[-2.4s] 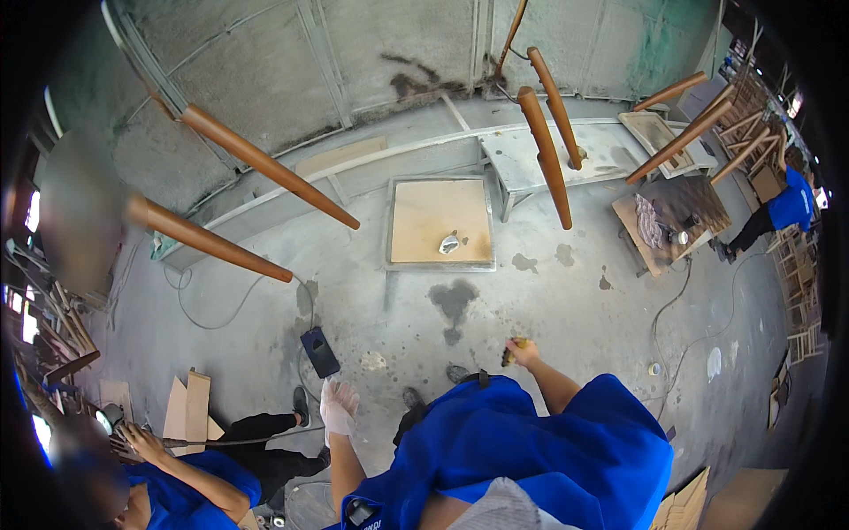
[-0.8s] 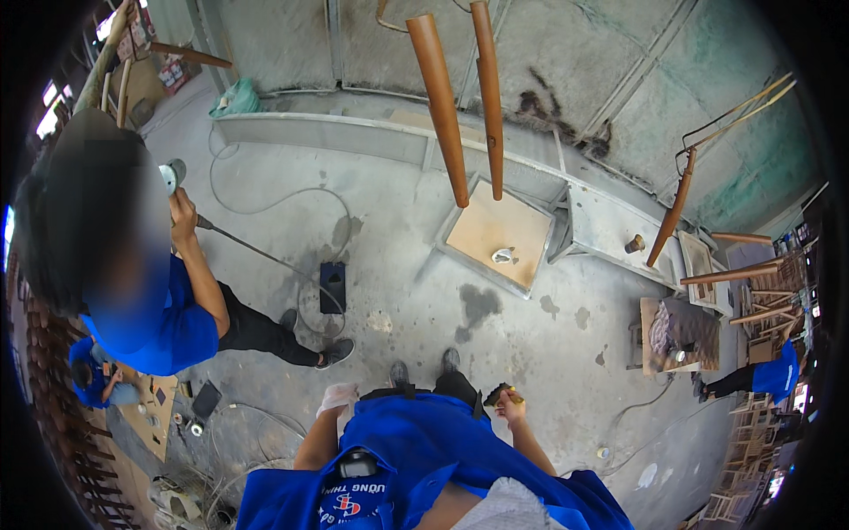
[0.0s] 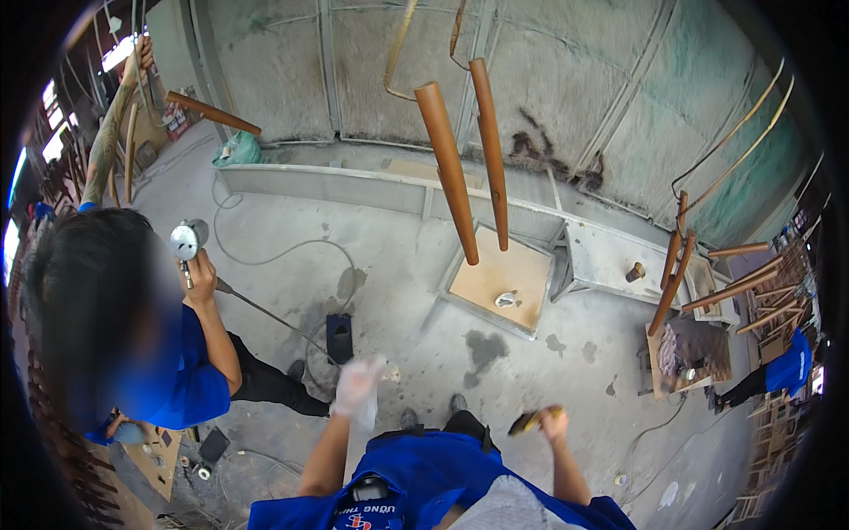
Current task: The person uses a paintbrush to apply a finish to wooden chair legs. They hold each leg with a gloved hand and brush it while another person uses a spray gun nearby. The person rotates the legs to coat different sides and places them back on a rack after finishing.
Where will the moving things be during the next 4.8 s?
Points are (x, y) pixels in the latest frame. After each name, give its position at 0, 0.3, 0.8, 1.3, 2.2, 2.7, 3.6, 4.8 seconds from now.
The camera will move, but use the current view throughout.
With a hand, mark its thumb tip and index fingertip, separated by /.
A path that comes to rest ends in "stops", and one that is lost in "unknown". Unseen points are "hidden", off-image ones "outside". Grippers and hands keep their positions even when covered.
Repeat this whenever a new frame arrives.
yellow-handled paintbrush: (529, 423) (608, 212) (545, 38) (564, 120) (569, 125) (563, 57) (542, 53) (514, 56)
tapered brown wooden chair leg: (450, 175) (450, 175) (508, 209) (533, 264) (515, 279) (513, 233) (528, 189) (498, 204)
tapered brown wooden chair leg: (492, 156) (492, 156) (492, 156) (492, 156) (492, 156) (492, 156) (492, 156) (501, 187)
left hand: (376, 368)/(378, 370) (373, 106)/(368, 90) (454, 129)/(449, 125) (491, 195)/(483, 182) (479, 186)/(472, 181) (457, 155)/(455, 150) (479, 151)/(470, 145) (474, 91)/(470, 86)
right hand: (542, 410)/(542, 412) (639, 214)/(644, 220) outside (584, 35)/(594, 52) (542, 9)/(583, 35) outside (542, 6)/(563, 21) (511, 13)/(519, 22)

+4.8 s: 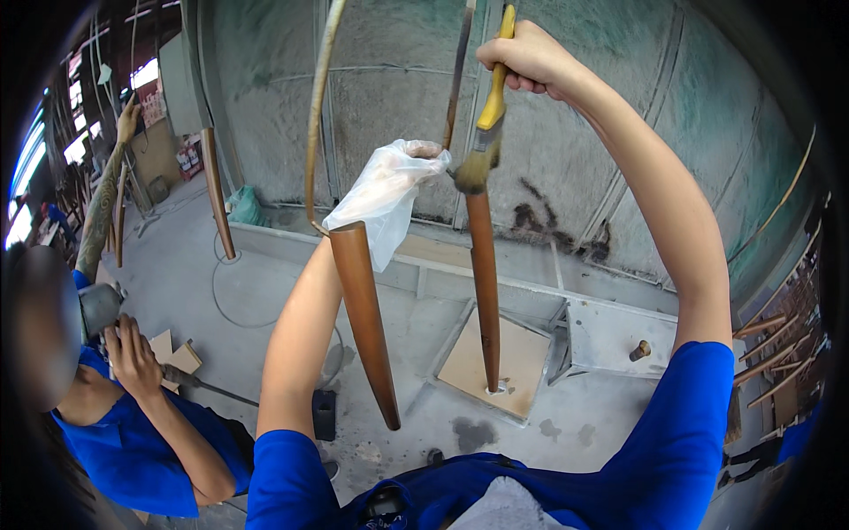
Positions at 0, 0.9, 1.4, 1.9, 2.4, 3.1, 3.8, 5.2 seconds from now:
yellow-handled paintbrush: (492, 113) (531, 101) (542, 108) (535, 101) (523, 147) (524, 516) hidden hidden
tapered brown wooden chair leg: (484, 289) (514, 284) (538, 267) (554, 276) (664, 413) hidden hidden hidden
left hand: (440, 167)/(438, 160) (472, 173)/(464, 163) (477, 169)/(471, 162) (480, 170)/(475, 165) (447, 165)/(450, 156) (382, 470)/(381, 470) outside outside
right hand: (485, 48)/(497, 61) (533, 47)/(549, 66) (534, 49)/(548, 64) (540, 59)/(549, 74) (522, 86)/(537, 100) (525, 526)/(529, 527) outside outside

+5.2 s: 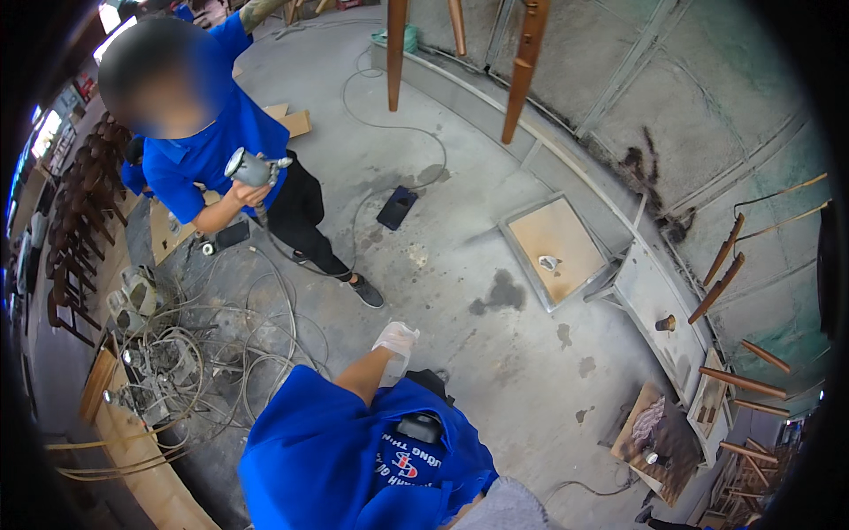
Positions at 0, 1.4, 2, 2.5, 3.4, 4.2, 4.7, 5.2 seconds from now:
left hand: (419, 335)/(412, 346) (372, 355)/(367, 366) (372, 352)/(366, 363) (372, 360)/(364, 367) (356, 362)/(347, 368) (357, 362)/(352, 368) (364, 358)/(357, 364) (370, 379)/(366, 384)
right hand: (475, 448)/(474, 448) (468, 434)/(467, 431) (463, 444)/(461, 441) (462, 442)/(461, 439) (460, 436)/(457, 433) (459, 434)/(459, 429) (454, 438)/(454, 434) (475, 448)/(472, 443)

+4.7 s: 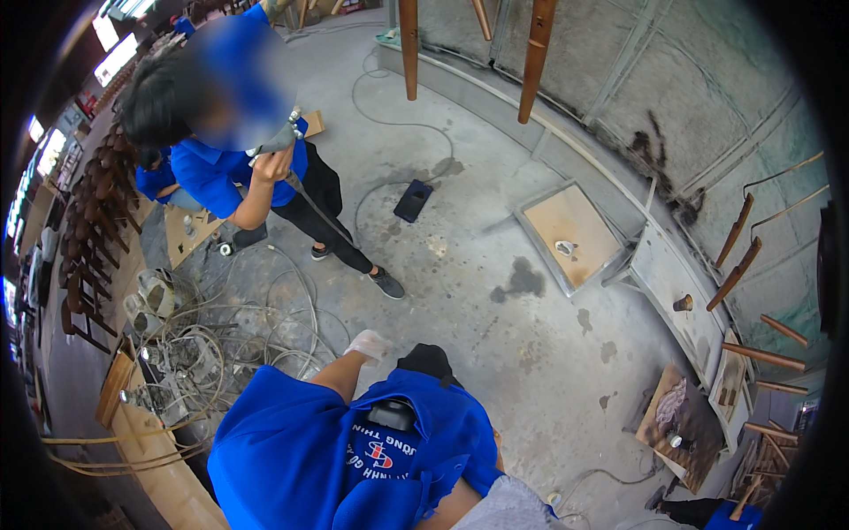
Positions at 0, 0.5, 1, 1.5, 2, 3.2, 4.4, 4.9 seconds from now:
yellow-handled paintbrush: hidden (521, 441) (517, 389) (512, 404) (504, 418) (493, 408) (481, 405) (494, 393)
left hand: (388, 346)/(382, 352) (395, 368)/(390, 374) (394, 398)/(394, 403) (391, 366)/(389, 372) (392, 378)/(393, 384) (387, 374)/(389, 378) (372, 359)/(370, 363) (397, 328)/(389, 337)
right hand: (480, 426)/(479, 423) (502, 434)/(498, 429) (523, 392)/(523, 390) (515, 400)/(517, 402) (508, 417)/(508, 416) (500, 408)/(500, 407) (484, 404)/(486, 401) (497, 386)/(497, 389)

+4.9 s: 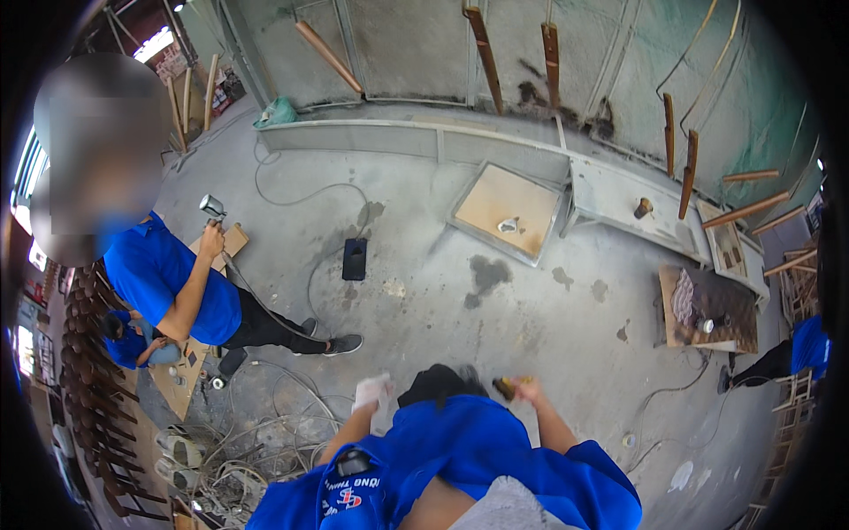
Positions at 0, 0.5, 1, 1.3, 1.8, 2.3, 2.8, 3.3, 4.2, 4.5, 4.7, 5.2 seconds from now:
yellow-handled paintbrush: (509, 388) (608, 269) (545, 247) (533, 230) (534, 282) (523, 317) (505, 329) (595, 295) (596, 73) (581, 43) (590, 49) (630, 80)
tapered brown wooden chair leg: (486, 60) (486, 60) (454, 66) (454, 75) (469, 117) (475, 180) (510, 209) (540, 119) (507, 69) (504, 83) (484, 87) (423, 92)
left hand: (391, 380)/(389, 391) (415, 187)/(436, 190) (433, 142)/(457, 131) (429, 156)/(459, 146) (438, 213)/(473, 202) (435, 253)/(466, 243) (425, 261)/(455, 255) (459, 197)/(489, 197) (431, 143)/(455, 145) (428, 159)/(455, 162) (436, 175)/(464, 181) (414, 200)/(448, 208)
right hand: (508, 381)/(511, 383) (631, 279)/(623, 278) (578, 241)/(567, 248) (554, 234)/(549, 239) (554, 300)/(551, 298) (531, 355)/(535, 347) (518, 355)/(519, 351) (616, 328)/(604, 321) (602, 38)/(600, 42) (565, 9)/(563, 15) outside/(551, 2) outside

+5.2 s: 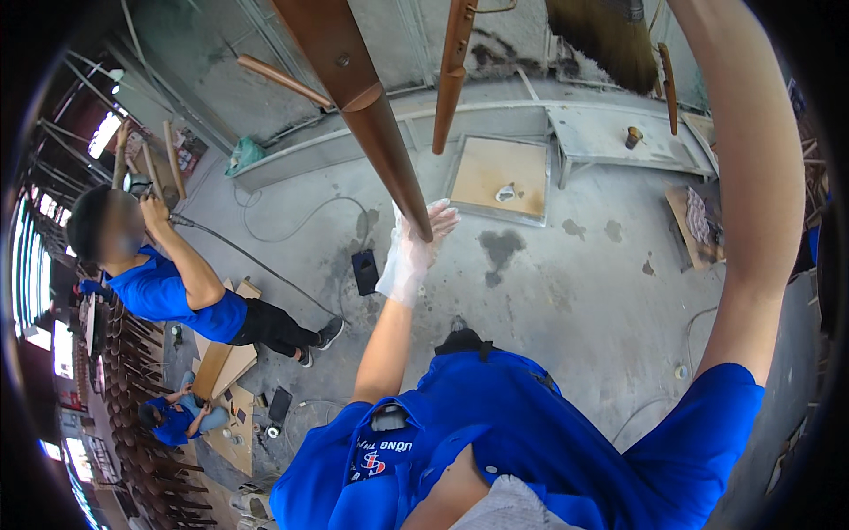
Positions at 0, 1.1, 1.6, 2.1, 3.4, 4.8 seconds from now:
yellow-handled paintbrush: (610, 26) hidden (580, 295) (636, 393) (589, 424) (580, 400)
tapered brown wooden chair leg: (367, 109) (333, 166) (383, 196) (442, 203) (428, 145) (446, 163)

